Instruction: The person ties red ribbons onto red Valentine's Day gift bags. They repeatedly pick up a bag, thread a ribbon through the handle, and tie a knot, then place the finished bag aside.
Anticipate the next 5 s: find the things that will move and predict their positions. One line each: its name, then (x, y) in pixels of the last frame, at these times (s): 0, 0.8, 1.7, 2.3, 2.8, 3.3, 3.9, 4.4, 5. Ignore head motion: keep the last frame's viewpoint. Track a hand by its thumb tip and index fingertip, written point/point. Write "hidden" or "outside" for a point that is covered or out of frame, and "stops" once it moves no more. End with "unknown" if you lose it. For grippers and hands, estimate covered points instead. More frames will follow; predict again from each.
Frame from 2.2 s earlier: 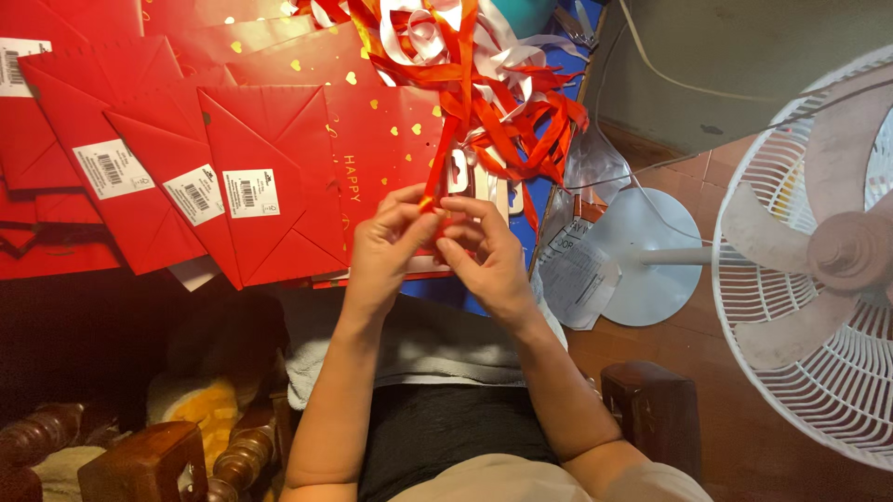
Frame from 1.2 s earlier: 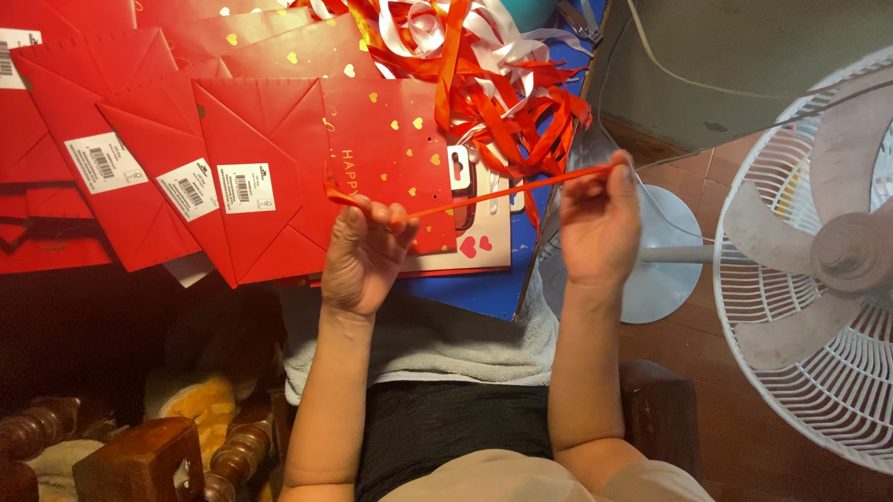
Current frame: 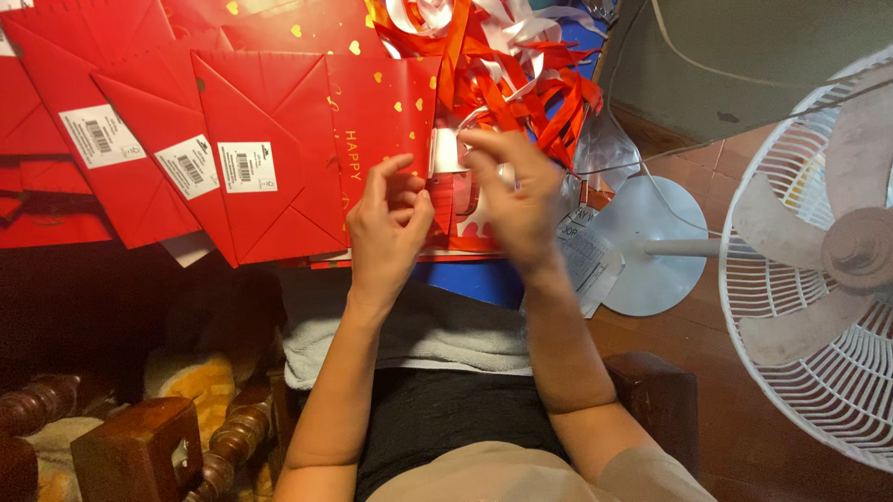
red Valentine's gift bag with gold hearts: (321, 155) (311, 156) (314, 155) (320, 157) (312, 182) (310, 194) (317, 189) (322, 182) (319, 180)
red satin ribbon: (467, 223) (436, 251) (413, 188) (405, 210) (397, 234) (344, 244) (311, 260) (372, 212) (381, 215)
left hand: (424, 192)/(410, 159) (413, 195)/(404, 168) (399, 188)/(384, 154) (372, 190)/(393, 182) (336, 242)/(362, 232) (199, 248)/(233, 246) (113, 261)/(110, 263) (365, 143)/(366, 140) (384, 138)/(382, 142)
right hand: (473, 160)/(470, 140) (427, 188)/(427, 182) (437, 186)/(435, 163) (437, 212)/(443, 197) (435, 200)/(446, 197) (440, 190)/(444, 191) (448, 180)/(449, 176) (446, 185)/(447, 153) (428, 157)/(425, 151)

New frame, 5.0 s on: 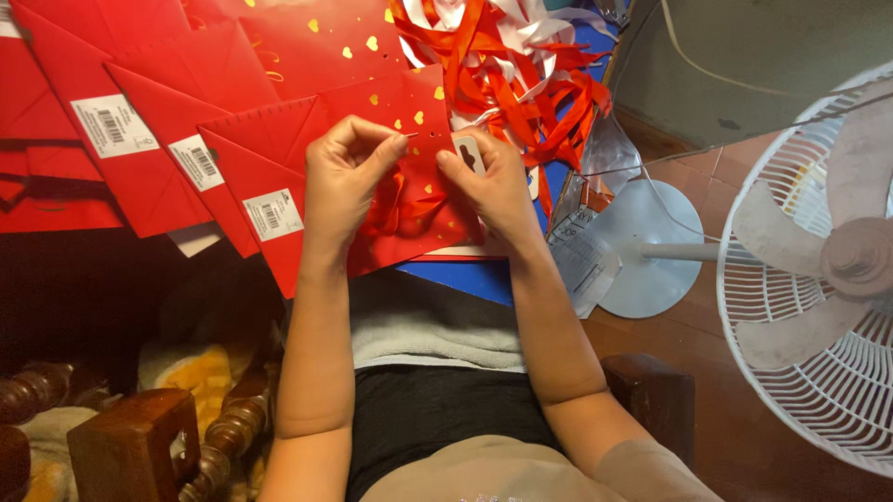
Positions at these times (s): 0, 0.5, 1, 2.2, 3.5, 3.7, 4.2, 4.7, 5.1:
red satin ribbon: (395, 212) (411, 214) (410, 219) (411, 216) (412, 186) (423, 178) (418, 173) (428, 175) (434, 185)
left hand: (401, 137)/(398, 141) (425, 134)/(418, 144) (433, 150)/(422, 162) (427, 168)/(430, 174) (368, 142)/(387, 150) (376, 146)/(393, 146) (390, 148)/(423, 146) (396, 148)/(433, 149) (425, 166)/(430, 156)
right hand: (442, 156)/(438, 150) (446, 162)/(449, 118) (454, 160)/(438, 158) (467, 143)/(466, 133) (492, 138)/(484, 135) (455, 152)/(447, 137) (453, 147)/(450, 145) (461, 141)/(454, 140) (504, 129)/(497, 127)

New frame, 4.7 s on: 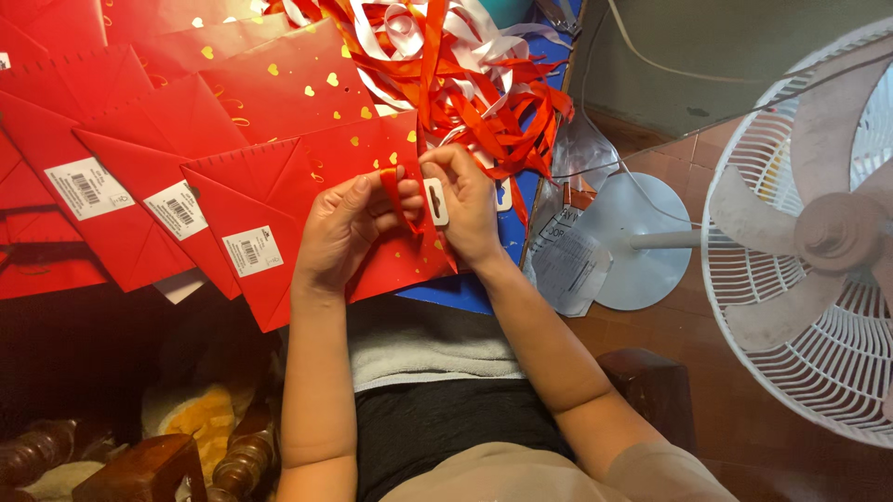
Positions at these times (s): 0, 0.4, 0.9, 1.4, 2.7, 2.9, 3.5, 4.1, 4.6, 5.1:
red Valentine's gift bag with gold hearts: (318, 216) (318, 220) (323, 224) (286, 212) (260, 218) (253, 214) (271, 193) (280, 188) (284, 188) (275, 189)
red satin ribbon: (396, 199) (403, 208) (420, 210) hidden (414, 226) hidden hidden hidden hidden hidden
red satin ribbon: hidden hidden hidden hidden hidden hidden hidden hidden (477, 134) (458, 167)
left hand: (361, 179)/(397, 175) (392, 192)/(396, 181) (457, 232)/(410, 165) (380, 238)/(371, 186) (377, 346)/(359, 333) (385, 314)/(374, 313) (424, 202)/(383, 165) (417, 206)/(388, 158) (387, 203)/(377, 180) (389, 207)/(379, 185)
right hand: (425, 163)/(419, 163) (463, 148)/(457, 147) (496, 161)/(488, 153) (397, 240)/(401, 228) (432, 215)/(434, 192) (453, 220)/(444, 197) (422, 221)/(422, 223) (492, 134)/(490, 118) (458, 132)/(471, 106) (460, 185)/(467, 172)

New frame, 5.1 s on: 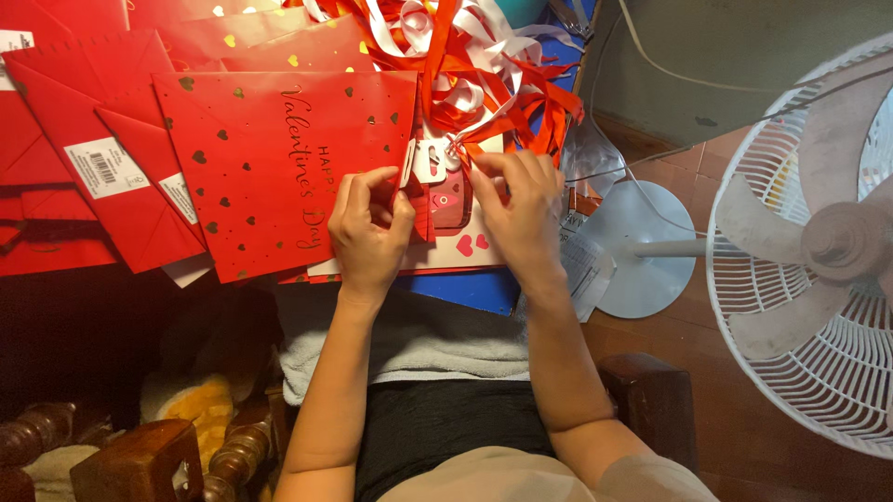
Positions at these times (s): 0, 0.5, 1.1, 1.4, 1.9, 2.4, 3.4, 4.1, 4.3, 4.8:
red satin ribbon: (470, 158) (405, 201) (502, 175) (504, 176) (373, 196) (370, 203) (367, 222) (374, 240) (369, 245) (328, 283)
left hand: (401, 195)/(392, 173) (382, 198)/(373, 176) (396, 202)/(391, 186) (396, 198)/(391, 184) (351, 186)/(353, 186) (363, 193)/(365, 188) (321, 204)/(329, 200) (282, 286)/(301, 275) (274, 317)/(293, 292) (91, 457)/(79, 464)
right hand: (472, 175)/(479, 163) (406, 199)/(410, 190) (407, 202)/(420, 199) (410, 202)/(421, 192) (410, 201)/(421, 200) (411, 203)/(423, 205) (416, 206)/(422, 201) (417, 192)/(421, 171) (420, 189)/(428, 168) (421, 185)/(437, 155)

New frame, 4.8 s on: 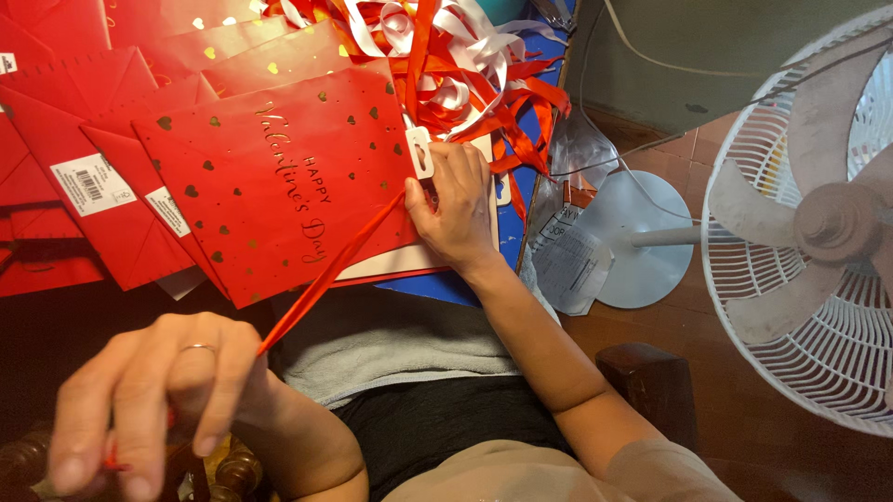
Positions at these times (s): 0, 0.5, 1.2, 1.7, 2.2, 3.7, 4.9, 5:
red Valentine's gift bag with gold hearts: (282, 180) (296, 195) (298, 196) (299, 215) (305, 215) (332, 231) stops
red satin ribbon: (318, 286) (385, 272) (388, 270) (392, 283) (394, 290) (402, 246) (506, 164) (508, 162)
left hand: (88, 467)/(75, 474) (369, 171)/(370, 163) (373, 162)/(371, 167) (379, 172)/(376, 179) (387, 175)/(386, 179) (380, 173)/(381, 164) (433, 205)/(414, 173) (461, 232)/(419, 165)
right hand: (409, 184)/(423, 153) (424, 196)/(418, 166) (420, 203)/(398, 149) (435, 206)/(400, 172) (407, 189)/(398, 162) (485, 149)/(475, 145) (637, 153)/(629, 140) (622, 163)/(610, 147)

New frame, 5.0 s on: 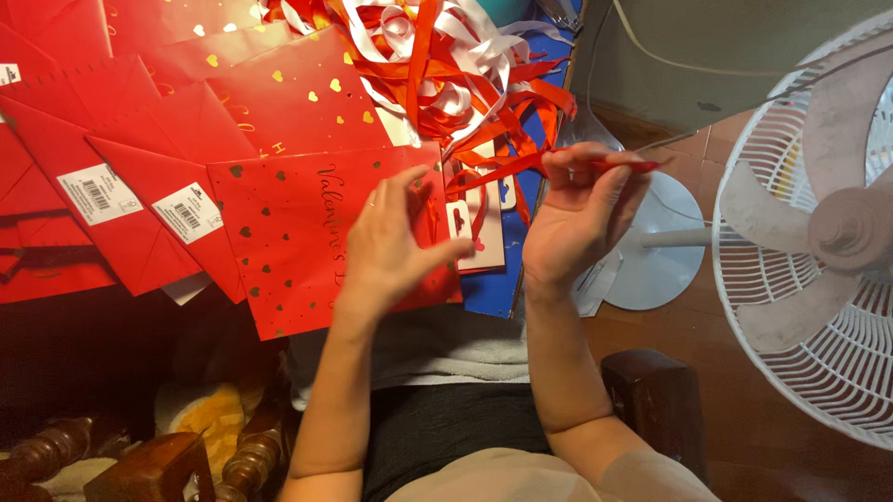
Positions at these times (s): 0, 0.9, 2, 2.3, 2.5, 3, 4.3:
red Valentine's gift bag with gold hearts: (335, 238) (348, 228) (360, 215) (350, 218) (350, 202) (232, 109) (419, 261)
red satin ribbon: (509, 169) (405, 228) (421, 218) (421, 214) (438, 243) hidden (479, 218)
red Valentine's gift bag with barcode label: (230, 137) (230, 137) (230, 137) (230, 137) (230, 137) (230, 137) (265, 182)
left hand: (461, 239)/(419, 171) (382, 300)/(386, 247) (426, 283)/(415, 229) (436, 272)/(420, 225) (465, 264)/(430, 196) (419, 270)/(416, 252) (374, 217)/(363, 197)
right hand: (626, 170)/(614, 154) (395, 309)/(390, 295) (451, 283)/(456, 227) (476, 281)/(518, 177) (474, 235)/(506, 155) (386, 109)/(380, 34) (510, 198)/(490, 169)

